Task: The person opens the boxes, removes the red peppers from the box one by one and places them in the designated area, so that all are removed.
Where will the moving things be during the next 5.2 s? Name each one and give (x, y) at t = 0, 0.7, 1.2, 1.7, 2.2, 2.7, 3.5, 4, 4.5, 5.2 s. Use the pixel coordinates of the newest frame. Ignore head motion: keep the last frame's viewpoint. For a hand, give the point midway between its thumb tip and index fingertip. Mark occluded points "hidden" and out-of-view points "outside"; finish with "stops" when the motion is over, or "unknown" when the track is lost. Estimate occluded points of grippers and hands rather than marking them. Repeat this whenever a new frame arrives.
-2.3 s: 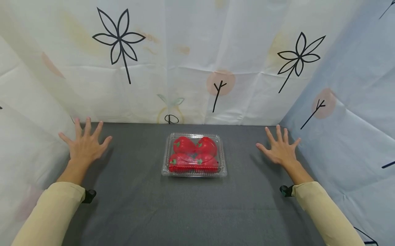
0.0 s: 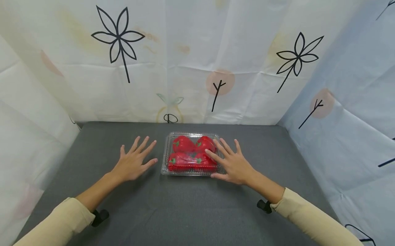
left hand: (154, 151) (160, 157) (162, 158) (163, 159) (162, 161) (163, 165) (164, 169) stops
right hand: (208, 164) (196, 169) (190, 171) (185, 172) (183, 174) (182, 176) (177, 178) stops

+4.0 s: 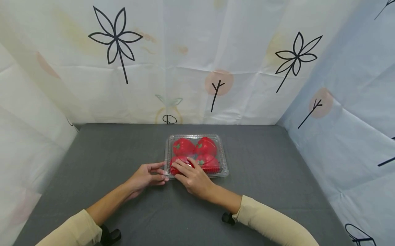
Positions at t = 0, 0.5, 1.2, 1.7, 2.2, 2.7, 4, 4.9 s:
right hand: (176, 177) (175, 177) (177, 176) (183, 169) (203, 158) (213, 158) (222, 157) (225, 154)

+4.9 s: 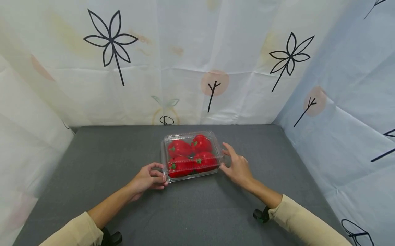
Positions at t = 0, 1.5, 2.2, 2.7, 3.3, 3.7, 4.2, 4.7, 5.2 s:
clear plastic clamshell box: (191, 156) (194, 158) (194, 159) (195, 160) (196, 163) stops
left hand: (164, 173) (165, 183) (165, 186) (165, 188) (166, 190) (166, 190) (166, 190) (166, 184) (165, 177)
right hand: (222, 154) (223, 118) (218, 111) (217, 117) (216, 127) (216, 131) (217, 136) (219, 145) (217, 158)

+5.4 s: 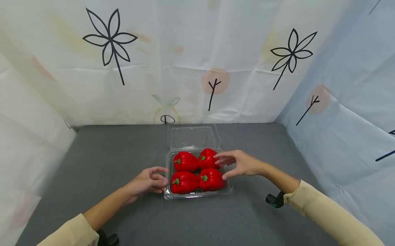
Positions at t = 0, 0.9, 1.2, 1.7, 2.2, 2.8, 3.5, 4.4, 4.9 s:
red bell pepper: (212, 180) (212, 180) (212, 180) (210, 180) (210, 180) (210, 178) (220, 167) (248, 136) (260, 137)
right hand: (218, 168) (214, 177) (213, 179) (211, 181) (210, 181) (211, 177) (220, 164) (250, 133) (263, 133)

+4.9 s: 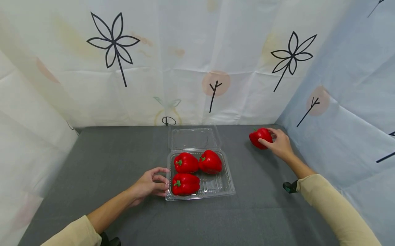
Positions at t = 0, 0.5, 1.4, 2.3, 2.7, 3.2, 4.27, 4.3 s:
right hand: (264, 134) (263, 141) (262, 134) (223, 149) (211, 158) stops

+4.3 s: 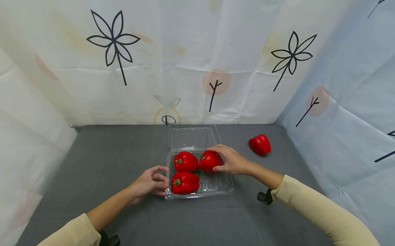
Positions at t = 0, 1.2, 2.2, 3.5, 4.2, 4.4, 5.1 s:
red bell pepper: (210, 161) (239, 142) stops
right hand: (209, 160) (238, 139) (240, 141) (195, 170) (187, 183) stops

